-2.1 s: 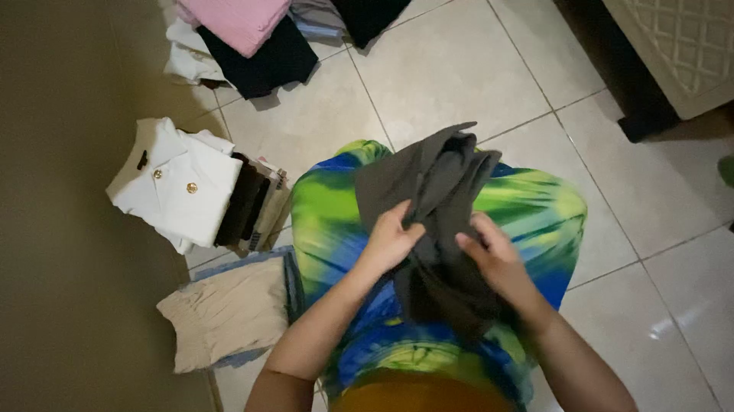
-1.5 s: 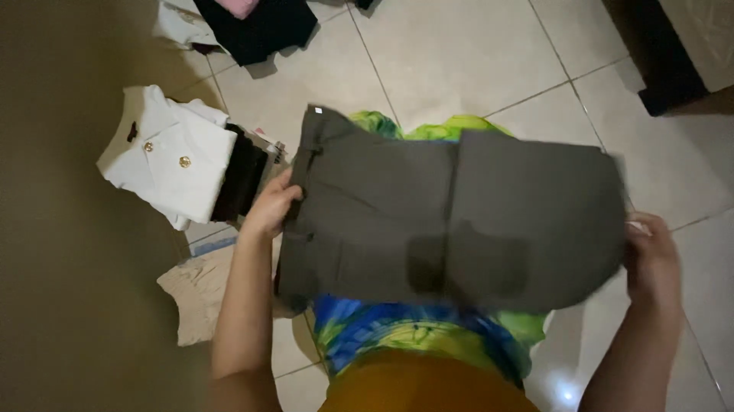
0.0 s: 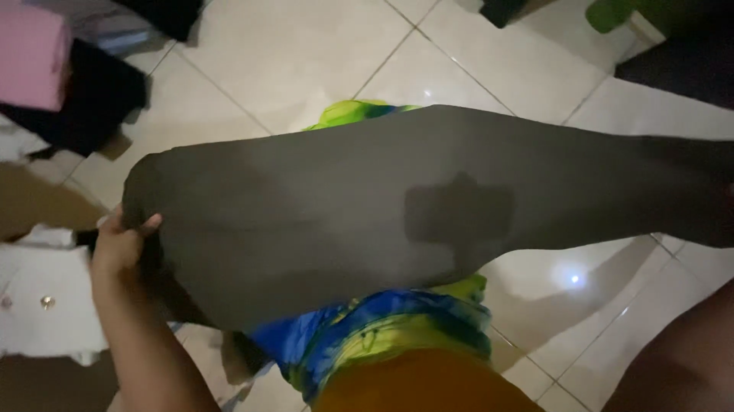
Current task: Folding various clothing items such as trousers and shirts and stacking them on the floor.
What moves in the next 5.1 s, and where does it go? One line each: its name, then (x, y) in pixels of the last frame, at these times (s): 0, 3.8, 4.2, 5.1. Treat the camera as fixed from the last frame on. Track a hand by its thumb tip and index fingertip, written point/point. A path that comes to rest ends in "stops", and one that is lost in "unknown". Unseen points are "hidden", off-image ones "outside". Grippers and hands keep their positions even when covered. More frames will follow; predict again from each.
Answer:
dark gray trousers: (390, 200) (375, 256) (351, 240) (327, 239)
left hand: (159, 217)/(147, 196) (54, 196)/(76, 174) (93, 249)/(118, 201) (36, 198)/(35, 195)
right hand: (683, 173)/(721, 164) (656, 220)/(692, 202) (506, 240)/(499, 187) (568, 311)/(559, 298)

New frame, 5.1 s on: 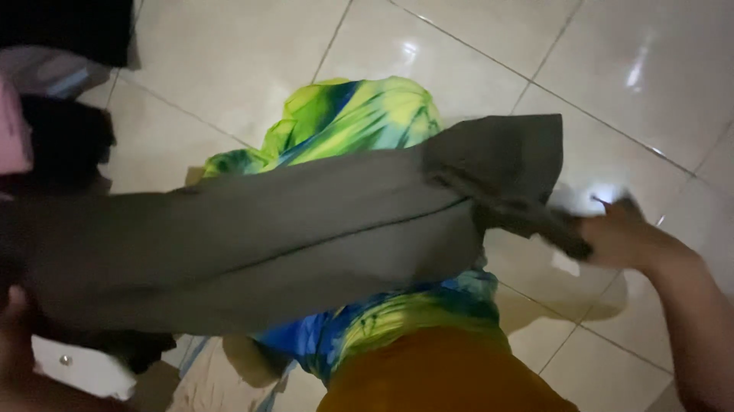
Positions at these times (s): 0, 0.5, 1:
left hand: (25, 272)/(29, 268) (33, 265)/(23, 253) (23, 275)/(27, 286)
right hand: (575, 239)/(564, 228) (524, 136)/(519, 126) (540, 137)/(529, 121)

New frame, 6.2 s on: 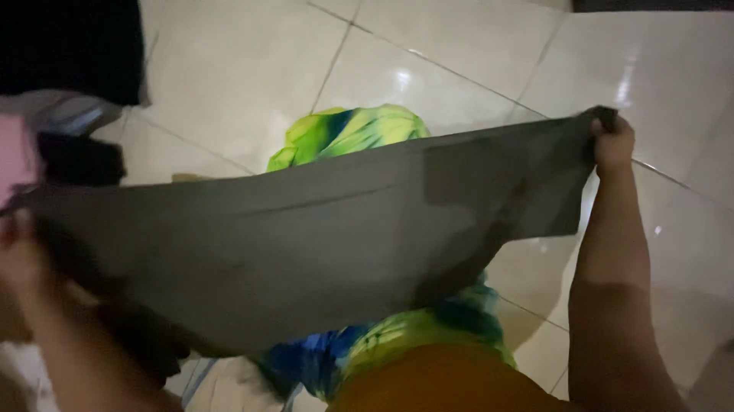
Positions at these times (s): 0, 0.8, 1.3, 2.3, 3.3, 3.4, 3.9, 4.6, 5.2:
dark gray trousers: (321, 235) (330, 232) (342, 241) (334, 234) (399, 228) (395, 237) (372, 244) (374, 247) (368, 245)
left hand: (25, 210)/(23, 202) (165, 334)/(184, 322) (157, 347)/(166, 332) (157, 355)/(158, 336) (161, 410)/outside (187, 405)/(181, 411) (203, 354)/(176, 365) (245, 217)/(242, 215) (199, 220)/(196, 223)
right hand: (592, 121)/(600, 112) (513, 154)/(555, 126) (524, 217)/(553, 207) (538, 188)/(535, 189) unknown

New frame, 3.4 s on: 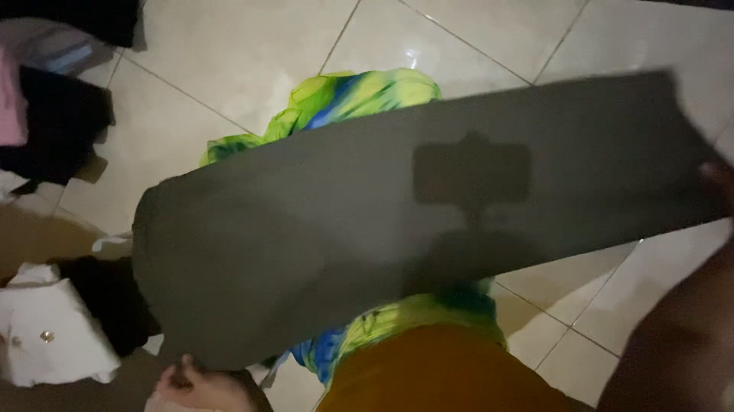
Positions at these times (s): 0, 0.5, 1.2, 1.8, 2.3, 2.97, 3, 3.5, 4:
dark gray trousers: (396, 206) (369, 215) (373, 216) (368, 212) (367, 211) (354, 214) (359, 214) (361, 210) (357, 216)
left hand: (176, 357)/(170, 363) (193, 309)/(166, 318) (242, 173)/(238, 171) (193, 171)/(189, 175) (253, 158)/(249, 163) (181, 189)/(175, 187) (168, 196)/(162, 193) (111, 252)/(108, 256) (107, 232)/(116, 229)
right hand: (684, 175)/(702, 189) (617, 174)/(645, 166) (579, 136)/(604, 134) (572, 132)/(603, 126) (582, 123)/(590, 125) (580, 118)/(596, 114) (587, 115)/(603, 111) (645, 119)/(645, 115) (616, 134)/(623, 136)

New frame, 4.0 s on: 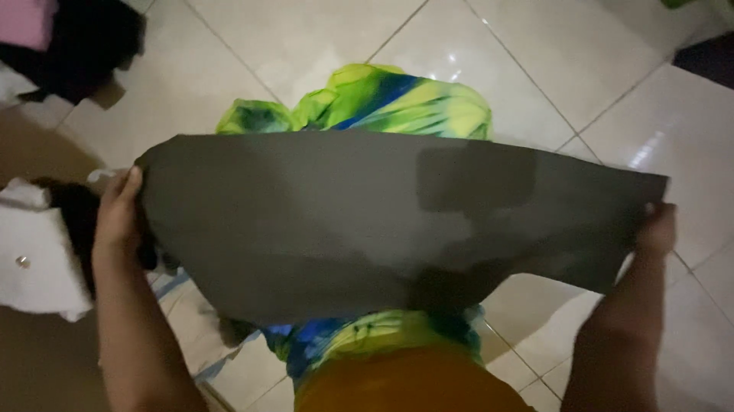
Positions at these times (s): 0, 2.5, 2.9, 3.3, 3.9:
dark gray trousers: (384, 217) (391, 217) (400, 213) (406, 208) (340, 210)
left hand: (135, 169)/(141, 167) (140, 270)/(108, 271) (405, 246)/(403, 215) (490, 222)/(502, 180) (498, 200)/(491, 164)
right hand: (649, 203)/(655, 207) (719, 211)/outside (723, 207)/outside outside (469, 273)/(489, 254)

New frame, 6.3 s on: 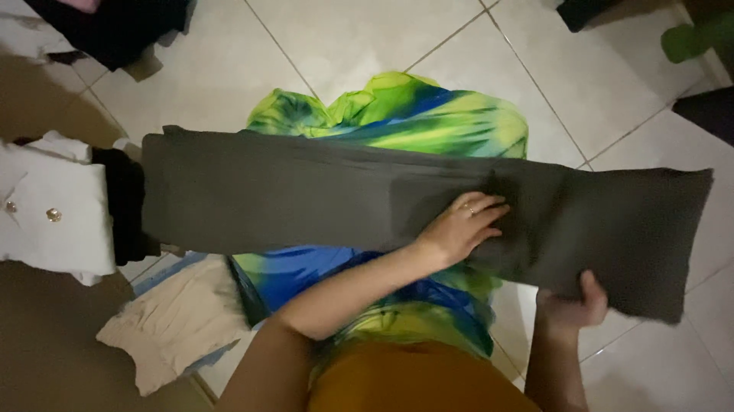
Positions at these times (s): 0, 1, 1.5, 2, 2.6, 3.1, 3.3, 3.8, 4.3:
dark gray trousers: (419, 208) (330, 196) (343, 207) (264, 203) (261, 198) (245, 203) (237, 221) (252, 223) (260, 226)
left hand: (492, 228)/(504, 202) (360, 238)/(359, 214) (395, 242)/(361, 193) (333, 229)/(354, 209) (261, 246)/(238, 236) (214, 252)/(204, 245) (226, 280)/(221, 277) (200, 270)/(241, 230) (221, 239)/(212, 219)
right hand: (586, 274)/(588, 238) (422, 262)/(430, 231) (469, 238)/(484, 196) (304, 229)/(294, 163) (321, 208)/(329, 146) (291, 227)/(288, 199) (280, 245)/(282, 213) (300, 297)/(268, 297) (332, 265)/(322, 257)

